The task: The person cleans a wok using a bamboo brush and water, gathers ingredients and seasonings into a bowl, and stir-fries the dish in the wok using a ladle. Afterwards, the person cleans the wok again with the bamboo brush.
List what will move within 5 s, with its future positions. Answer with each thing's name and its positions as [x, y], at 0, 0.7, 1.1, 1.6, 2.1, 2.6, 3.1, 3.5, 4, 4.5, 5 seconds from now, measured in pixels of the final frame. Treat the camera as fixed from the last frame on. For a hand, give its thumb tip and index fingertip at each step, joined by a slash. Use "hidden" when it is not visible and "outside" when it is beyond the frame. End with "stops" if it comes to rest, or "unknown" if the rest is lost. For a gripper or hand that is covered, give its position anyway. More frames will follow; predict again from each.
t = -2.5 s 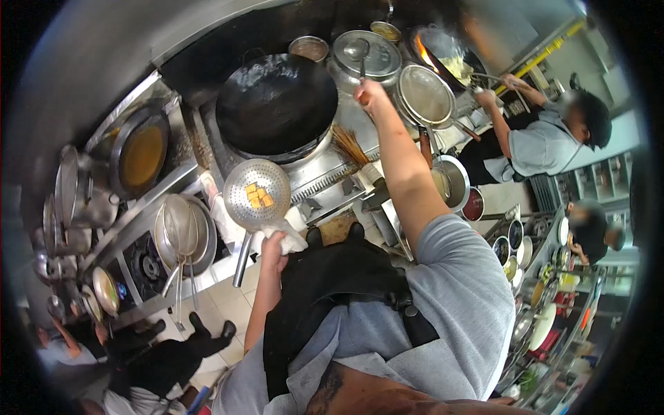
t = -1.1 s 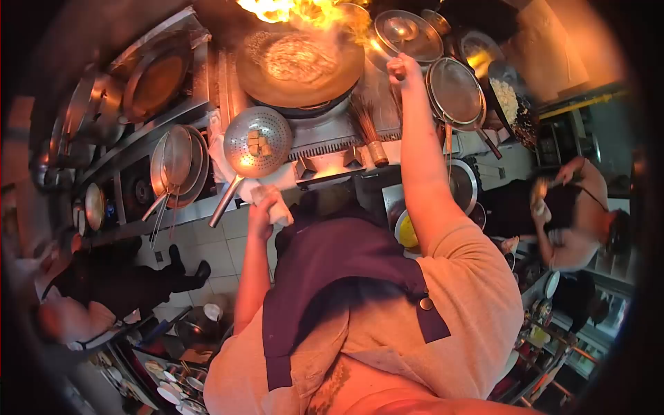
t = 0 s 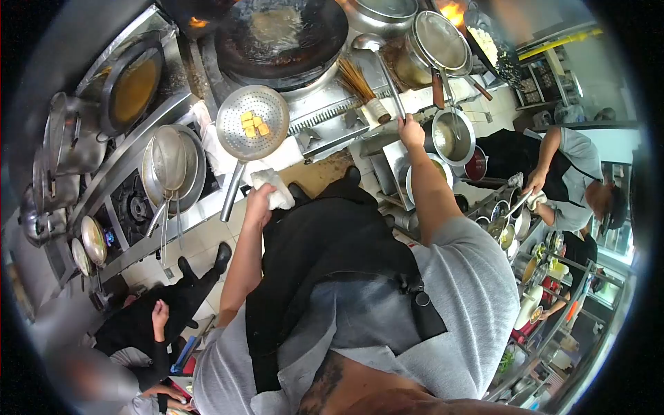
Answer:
black wok: [281, 33] [279, 33] [278, 34] [279, 27] [281, 30] [283, 35] [282, 33] [281, 34] [280, 34] [273, 42] [293, 22]
long-handled steel ladle: [386, 75] [376, 40] stops
bamboo wok brush: [362, 88] [351, 3] [242, 21] [261, 55] [265, 52] outside [374, 20] [307, 44] [302, 17] [332, 29] [339, 8]
white cloth: [274, 190] [303, 85] [307, 83] [307, 78] [309, 81] [309, 83] [304, 85] [302, 82] [305, 83] [253, 97] [280, 55]
left hand: [272, 186]/[274, 180] [295, 71]/[305, 74] [298, 76]/[305, 79] [301, 67]/[307, 69] [304, 71]/[309, 74] [302, 72]/[315, 70] [298, 73]/[304, 74] [296, 71]/[298, 74] [300, 73]/[303, 76] [255, 86]/[256, 88] [283, 48]/[265, 60]
right hand: [399, 118]/[407, 122] [377, 39]/[379, 11] [257, 29]/[259, 25] [289, 53]/[286, 47] [287, 58]/[286, 52] [347, 19]/[353, 5] [397, 47]/[394, 32] [327, 40]/[323, 38] [317, 24]/[316, 20] [354, 39]/[346, 32] [345, 24]/[340, 14]

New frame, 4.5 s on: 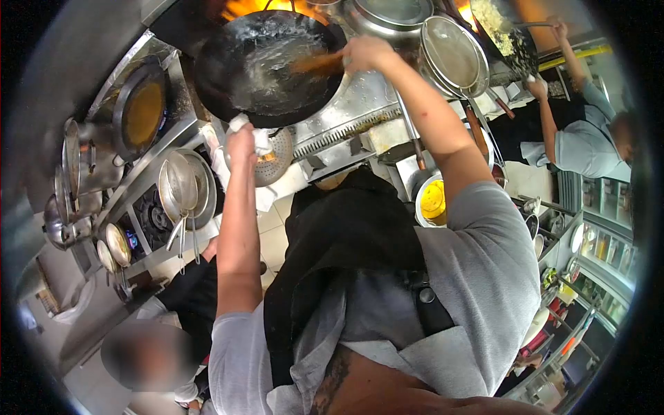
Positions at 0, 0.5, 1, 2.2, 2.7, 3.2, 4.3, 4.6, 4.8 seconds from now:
black wok: [270, 67] [280, 52] [288, 54] [279, 47] stops
bamboo wok brush: [322, 63] [315, 33] [263, 67] [244, 68] [257, 57] outside [376, 98] stops
white cloth: [250, 135] [263, 106] [291, 146] [300, 112] [301, 115] hidden [392, 298] [398, 333] [408, 330]
small steel ingredient bowl: hidden hidden hidden hidden hidden hidden [411, 369] [409, 368] [406, 351]
left hand: [250, 125]/[253, 125] [264, 100]/[249, 112] [307, 144]/[284, 142] [292, 107]/[291, 115] [297, 102]/[303, 105] [298, 165]/[299, 165] [385, 304]/[393, 297] [394, 339]/[402, 332] [411, 336]/[415, 326]
right hand: [351, 68]/[343, 57] [342, 46]/[338, 32] [298, 107]/[295, 84] [270, 83]/[270, 77] [282, 72]/[278, 62] [405, 37]/[405, 25] [397, 369]/[393, 365] [401, 372]/[400, 369] [399, 359]/[397, 356]

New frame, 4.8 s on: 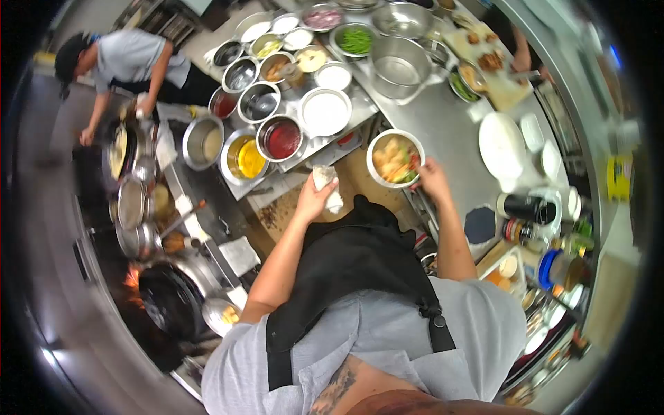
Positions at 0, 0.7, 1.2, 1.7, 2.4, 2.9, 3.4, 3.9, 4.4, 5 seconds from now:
long-handled steel ladle: [171, 227] [171, 227] [171, 227] [171, 227] [171, 227] [171, 227] [171, 227] [171, 227] [171, 227] [160, 252]
white cloth: [328, 187] [216, 208] [230, 184] [228, 126] [226, 130] [242, 202] [252, 221] [241, 238] [209, 281] [230, 326]
small steel ingredient bowl: [395, 159] [229, 183] [240, 153] [239, 99] [234, 102] [240, 169] [240, 192] [227, 212] [196, 262] [214, 308]
small metal spoon: hidden hidden [283, 42] [266, 45] [288, 51] hidden hidden hidden hidden hidden
left hand: [335, 181]/[328, 173] [220, 199]/[218, 198] [232, 173]/[229, 174] [230, 115]/[227, 117] [227, 121]/[224, 122] [243, 191]/[238, 194] [247, 213]/[247, 215] [234, 233]/[234, 238] [203, 278]/[203, 282] [224, 321]/[225, 321]
right hand: [415, 164]/[413, 165] [287, 63]/[302, 57] [285, 56]/[290, 57] [288, 34]/[292, 38] [294, 42]/[298, 45] [260, 56]/[260, 55] [270, 56]/[271, 53] [225, 58]/[223, 57] [167, 218]/[172, 213] [178, 254]/[185, 253]

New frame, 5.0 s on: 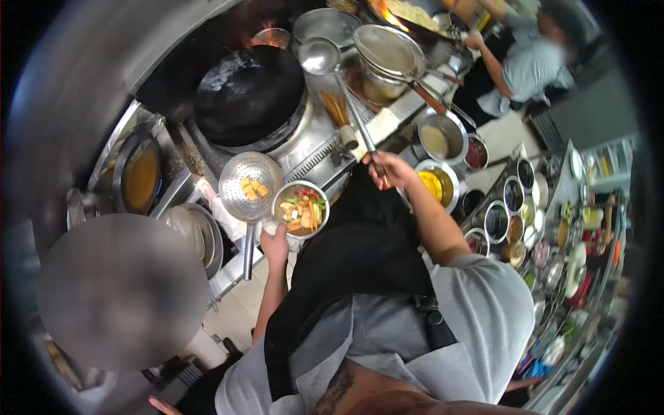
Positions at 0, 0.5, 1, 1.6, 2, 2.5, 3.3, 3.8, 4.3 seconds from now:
long-handled steel ladle: [350, 107] [423, 192] [442, 221] [451, 229] [332, 122] [341, 146] [477, 176] [480, 173] [489, 177]
white cloth: [275, 229] [311, 193] [363, 216] [338, 234] [310, 226] [307, 225] [368, 220] stops
small steel ingredient bowl: [300, 210] [383, 188] [442, 228] [386, 238] [330, 233] [354, 237] [461, 222] stops
left hand: [282, 223]/[276, 218] [326, 192]/[319, 187] [375, 219]/[370, 213] [345, 232]/[339, 224] [316, 226]/[311, 215] [318, 223]/[315, 217] [380, 218]/[372, 211] stops
right hand: [372, 157]/[372, 164] [427, 253]/[426, 261] [430, 247]/[424, 257] [447, 260]/[439, 272] [356, 189]/[372, 193] [357, 202]/[360, 215] [466, 185]/[460, 192] [473, 179]/[468, 184] [483, 187]/[479, 191]

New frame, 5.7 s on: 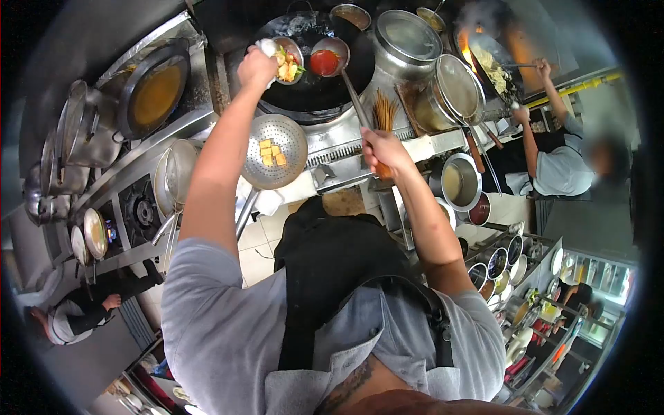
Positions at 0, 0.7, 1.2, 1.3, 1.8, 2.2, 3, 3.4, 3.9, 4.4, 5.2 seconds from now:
black wok: [314, 64] [314, 64] [314, 64] [314, 64] [314, 64] [314, 64] [308, 58] [309, 70] [308, 71] [313, 79] [309, 64]
long-handled steel ladle: [352, 95] [337, 66] [367, 75] [362, 84] [342, 84] [345, 72] [364, 106] [351, 95] [356, 104] [375, 118] [392, 36]
white cloth: [267, 49] [287, 34] [249, 341] [251, 374] [371, 381] [241, 295] [325, 115] [327, 139] [325, 124] [334, 133] [329, 134]
small steel ingredient bowl: [285, 61] [295, 32] [205, 267] [235, 343] [370, 391] [377, 394] stops
left hand: [273, 57]/[256, 55] [288, 41]/[280, 37] [208, 336]/[193, 358] [254, 363]/[249, 371] [372, 386]/[376, 381] [242, 297]/[236, 291] [320, 107]/[322, 107] [322, 132]/[324, 131] [318, 114]/[321, 114] [321, 116]/[326, 113] [315, 119]/[322, 120]
right hand: [363, 128]/[364, 145] [346, 103]/[355, 106] [388, 110]/[384, 110] [382, 114]/[383, 119] [358, 106]/[365, 113] [386, 108]/[388, 107] [416, 144]/[421, 136] [387, 137]/[392, 127] [397, 142]/[400, 134] [417, 156]/[418, 142] [403, 67]/[403, 64]

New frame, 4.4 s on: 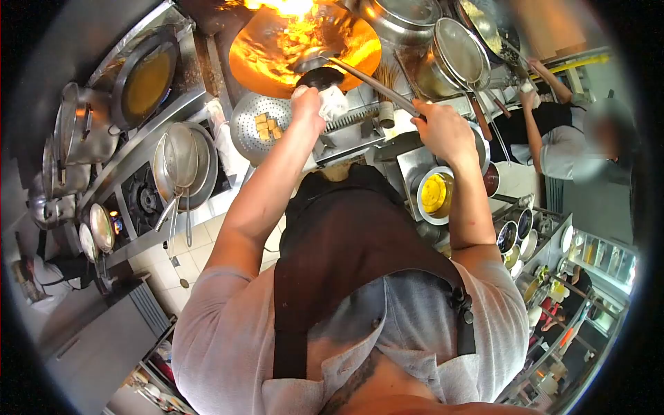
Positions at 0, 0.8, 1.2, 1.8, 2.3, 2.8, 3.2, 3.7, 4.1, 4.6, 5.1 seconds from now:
black wok: [305, 49] [300, 35] stops
long-handled steel ladle: [368, 81] outside [407, 6] [428, 101] [443, 314] [432, 338] [430, 341] [429, 342] [431, 347] [429, 348] [435, 356]
white cloth: [329, 102] [324, 103] [309, 184] [346, 200] [393, 290] [432, 308] [430, 304] [432, 309] [431, 308] [422, 308] [411, 308]
left hand: [314, 85]/[318, 81] [307, 88]/[317, 89] [308, 176]/[305, 169] [352, 196]/[352, 188] [408, 291]/[406, 283] [444, 308]/[440, 300] [441, 303]/[437, 294] [443, 309]/[440, 298] [442, 309]/[438, 297] unknown
right hand: [416, 120]/[417, 105] [398, 30]/[398, 27] [418, 45]/[419, 39] [412, 147]/[415, 146] [407, 343]/[407, 332] [399, 354]/[405, 351] [398, 355]/[405, 353] [398, 357]/[405, 355] [407, 359]/[410, 356] [408, 359]/[403, 356] [411, 370]/[409, 364]

